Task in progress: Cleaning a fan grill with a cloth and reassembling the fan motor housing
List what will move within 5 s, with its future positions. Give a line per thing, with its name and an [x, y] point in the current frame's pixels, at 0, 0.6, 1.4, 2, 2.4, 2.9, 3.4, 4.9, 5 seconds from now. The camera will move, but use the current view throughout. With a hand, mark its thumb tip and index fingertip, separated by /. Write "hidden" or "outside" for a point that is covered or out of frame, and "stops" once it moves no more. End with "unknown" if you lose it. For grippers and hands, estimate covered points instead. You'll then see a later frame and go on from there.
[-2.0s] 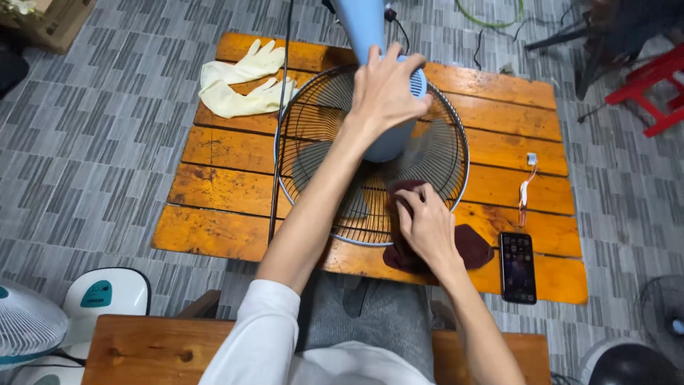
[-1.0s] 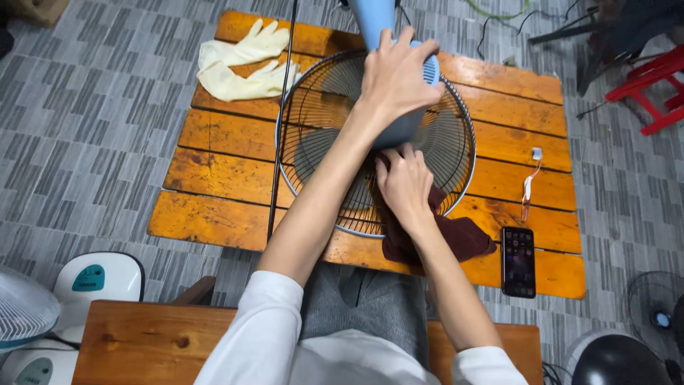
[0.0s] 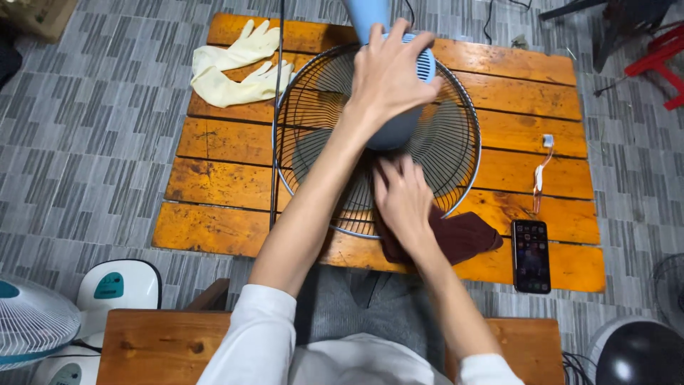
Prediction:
black smartphone: [531, 256] [531, 256] [533, 249] [538, 266] [568, 363] [605, 297] [604, 194] [611, 227] [612, 218]
blue fan with wire grill: [389, 128] [390, 121] [394, 115] [392, 117] [406, 111] stops
left hand: [439, 79]/[431, 36] [434, 66]/[426, 31] [433, 63]/[432, 28] [455, 57]/[438, 10] [521, 293]/[524, 241] [410, 328]/[402, 318] [327, 300]/[313, 272] [321, 275]/[310, 259] [321, 275]/[310, 259]
right hand: [377, 171]/[380, 160] [392, 155]/[419, 132] [513, 256]/[551, 245] [514, 265]/[565, 252] [602, 380]/[579, 345] [657, 314]/[609, 267] [601, 206]/[607, 187] [619, 227]/[605, 205] [620, 220]/[602, 193]

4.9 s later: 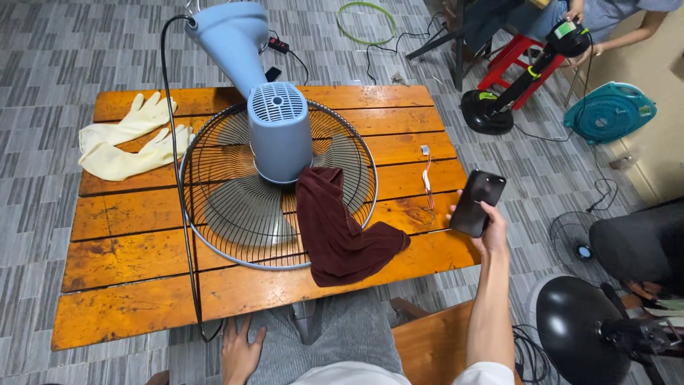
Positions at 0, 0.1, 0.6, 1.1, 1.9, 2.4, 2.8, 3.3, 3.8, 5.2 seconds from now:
black smartphone: [477, 203] [473, 197] [464, 183] [472, 186] [472, 194] [472, 194] [469, 195] [470, 194] [468, 193] [473, 211]
right hand: [481, 202]/[469, 188] [477, 196]/[463, 180] [461, 185]/[454, 168] [461, 199]/[466, 173] [475, 205]/[473, 180] [460, 212]/[470, 184] [462, 212]/[469, 183] [462, 214]/[469, 183] [461, 220]/[467, 183] [479, 189]/[471, 194]

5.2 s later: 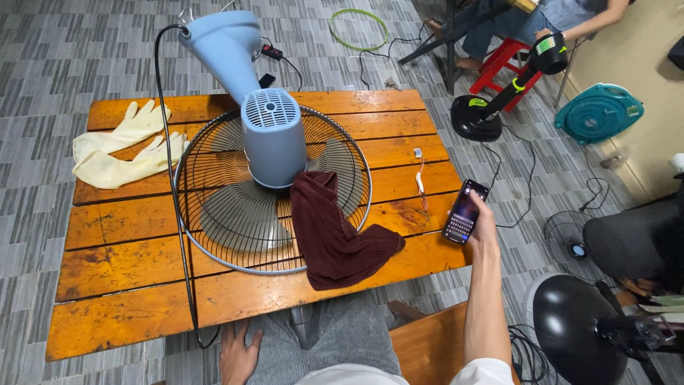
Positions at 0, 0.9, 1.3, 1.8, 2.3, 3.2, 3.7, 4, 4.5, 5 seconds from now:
black smartphone: [465, 212] [468, 191] [470, 189] [468, 191] [470, 193] [472, 198] [471, 206] stops
right hand: [470, 190]/[463, 196] [469, 203]/[472, 174] [458, 221]/[468, 179] [452, 221]/[466, 181] [466, 207]/[474, 181] [473, 198]/[479, 179] [472, 202]/[475, 187] [471, 200]/[472, 188] [472, 196]/[469, 192] [480, 199]/[469, 196]

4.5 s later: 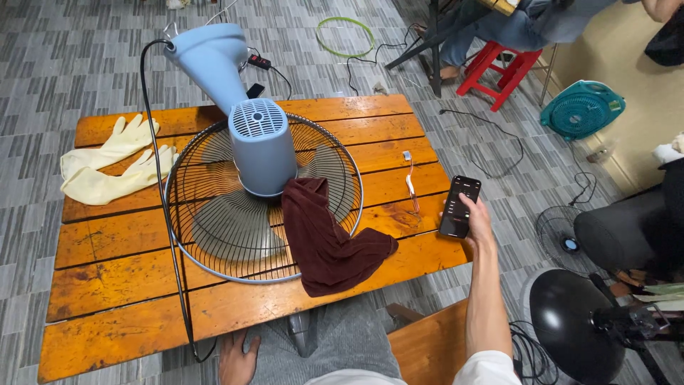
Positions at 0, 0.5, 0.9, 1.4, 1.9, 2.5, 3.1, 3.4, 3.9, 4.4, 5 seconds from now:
right hand: [460, 194]/[457, 191] [468, 197]/[458, 195] [460, 202]/[457, 194] [458, 201]/[455, 192] [456, 206]/[454, 194] [456, 204]/[454, 194] [457, 202]/[455, 192] [457, 203]/[454, 190] [456, 207]/[454, 195] [459, 206]/[454, 193] [482, 190]/[460, 190]

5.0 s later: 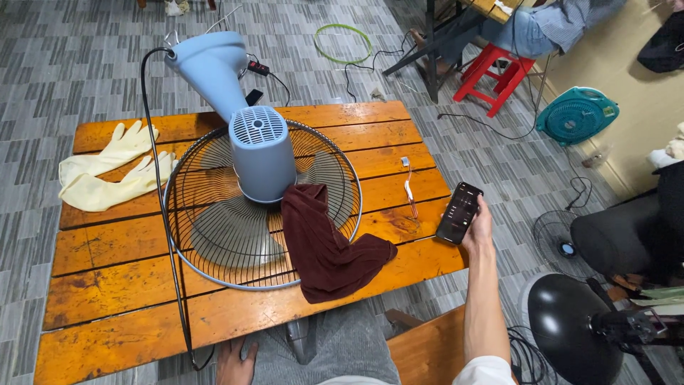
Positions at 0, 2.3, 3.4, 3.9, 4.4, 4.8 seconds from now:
dark maroon cloth: [324, 249] [324, 249] [324, 249] [333, 269] [294, 271] [293, 294]

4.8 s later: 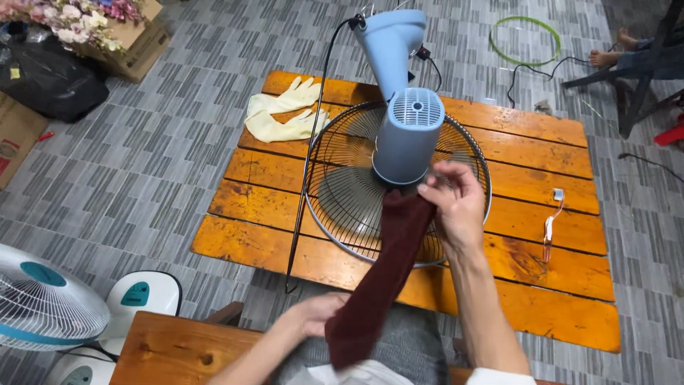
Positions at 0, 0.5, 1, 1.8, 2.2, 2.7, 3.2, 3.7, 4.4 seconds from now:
dark maroon cloth: [385, 273] [302, 183] [334, 183] [341, 191] [345, 192] [350, 192] [346, 188] [355, 193] [360, 198]
left hand: [348, 259]/[361, 261] [335, 195]/[341, 194] [376, 207]/[357, 215] [379, 209]/[366, 219] [385, 214]/[368, 226] [389, 218]/[373, 229] [384, 209]/[368, 220] [401, 218]/[386, 226] [404, 226]/[392, 232]
right hand: [418, 188]/[441, 169] [435, 103]/[438, 91] [394, 112]/[408, 83] [401, 108]/[412, 85] [398, 110]/[411, 86] [400, 109]/[414, 88] [398, 114]/[413, 91] stops

